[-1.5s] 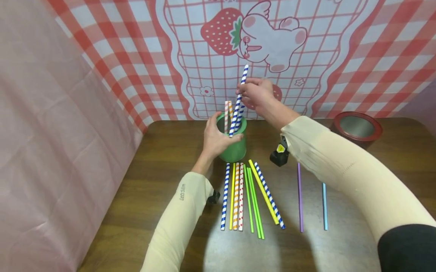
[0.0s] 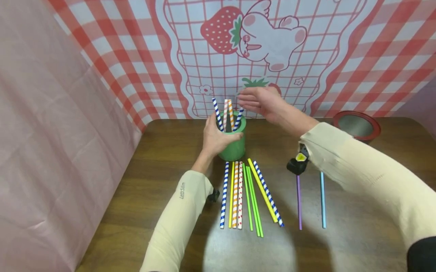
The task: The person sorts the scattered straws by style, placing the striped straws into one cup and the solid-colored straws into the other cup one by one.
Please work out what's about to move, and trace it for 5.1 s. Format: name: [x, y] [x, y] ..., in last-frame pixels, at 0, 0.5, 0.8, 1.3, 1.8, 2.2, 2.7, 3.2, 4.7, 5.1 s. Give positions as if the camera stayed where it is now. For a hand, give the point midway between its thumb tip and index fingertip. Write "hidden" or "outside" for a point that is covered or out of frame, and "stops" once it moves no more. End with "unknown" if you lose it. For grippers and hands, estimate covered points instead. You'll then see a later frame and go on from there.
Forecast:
blue-and-white striped straw: [268, 193] [268, 193] [268, 193] [268, 193] [269, 193] [270, 193] [272, 184] [265, 140] [248, 89] [245, 89]
right hand: [247, 94] [266, 142] [267, 161] [265, 175] [265, 177] [265, 177] [268, 166] [267, 121] [257, 68] [252, 74]

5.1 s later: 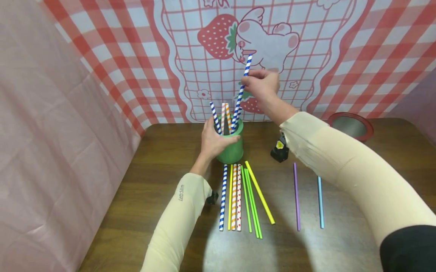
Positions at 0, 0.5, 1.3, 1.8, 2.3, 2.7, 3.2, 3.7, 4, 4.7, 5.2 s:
blue-and-white striped straw: [241, 92] [238, 97] [235, 105] [235, 106] [217, 121] stops
right hand: [248, 78] [244, 82] [241, 93] [241, 96] [241, 98] [245, 97] [257, 106] [257, 138] [252, 155] [252, 165] [253, 166]

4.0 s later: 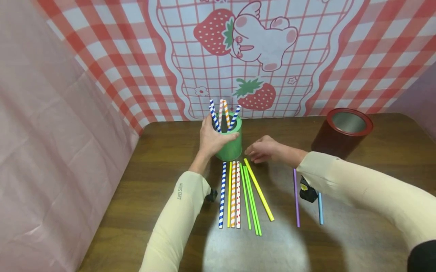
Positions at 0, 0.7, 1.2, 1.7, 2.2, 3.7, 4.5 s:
thick yellow straw: [259, 190] [259, 189] [259, 190] [260, 189] [260, 175] [250, 94] [240, 94]
right hand: [251, 152] [251, 162] [252, 164] [252, 162] [255, 147] [264, 65] [254, 69]

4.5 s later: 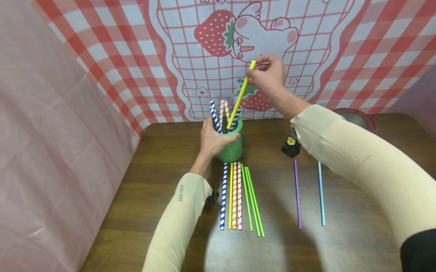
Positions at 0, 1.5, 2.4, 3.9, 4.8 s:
thick yellow straw: [241, 94] [225, 116] stops
white straw with red dots: [239, 196] [239, 196] [239, 196] [243, 197] [252, 197]
orange-and-white striped straw: [234, 196] [234, 196] [234, 196] [238, 197] [248, 198]
thin green straw: [247, 197] [247, 197] [247, 197] [247, 197] [257, 197]
thin green straw: [252, 202] [252, 202] [252, 202] [252, 202] [264, 198]
thin green straw: [255, 202] [255, 202] [255, 202] [255, 202] [269, 200]
right hand: [255, 69] [235, 95] [251, 119] [240, 170] [240, 170]

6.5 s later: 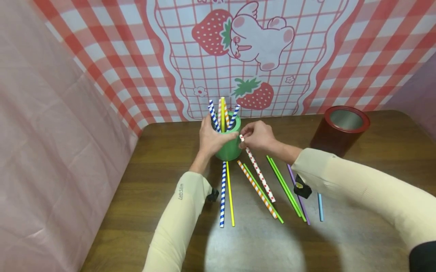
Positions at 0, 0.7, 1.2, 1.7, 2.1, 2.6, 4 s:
white straw with red dots: [258, 168] [254, 130] [245, 102] [243, 94] [243, 97] [241, 107] [236, 113]
right hand: [245, 141] [249, 101] [253, 73] [258, 66] [257, 69] [255, 84] [253, 125]

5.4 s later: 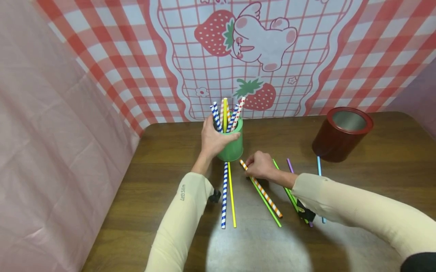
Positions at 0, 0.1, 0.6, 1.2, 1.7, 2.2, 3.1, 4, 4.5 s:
orange-and-white striped straw: [261, 188] [261, 188] [259, 179] [258, 157] [258, 137] [258, 109] [253, 97] [236, 117] [236, 117]
right hand: [250, 171] [250, 170] [252, 159] [257, 135] [263, 111] [273, 85] [270, 75] [248, 99] [249, 114]

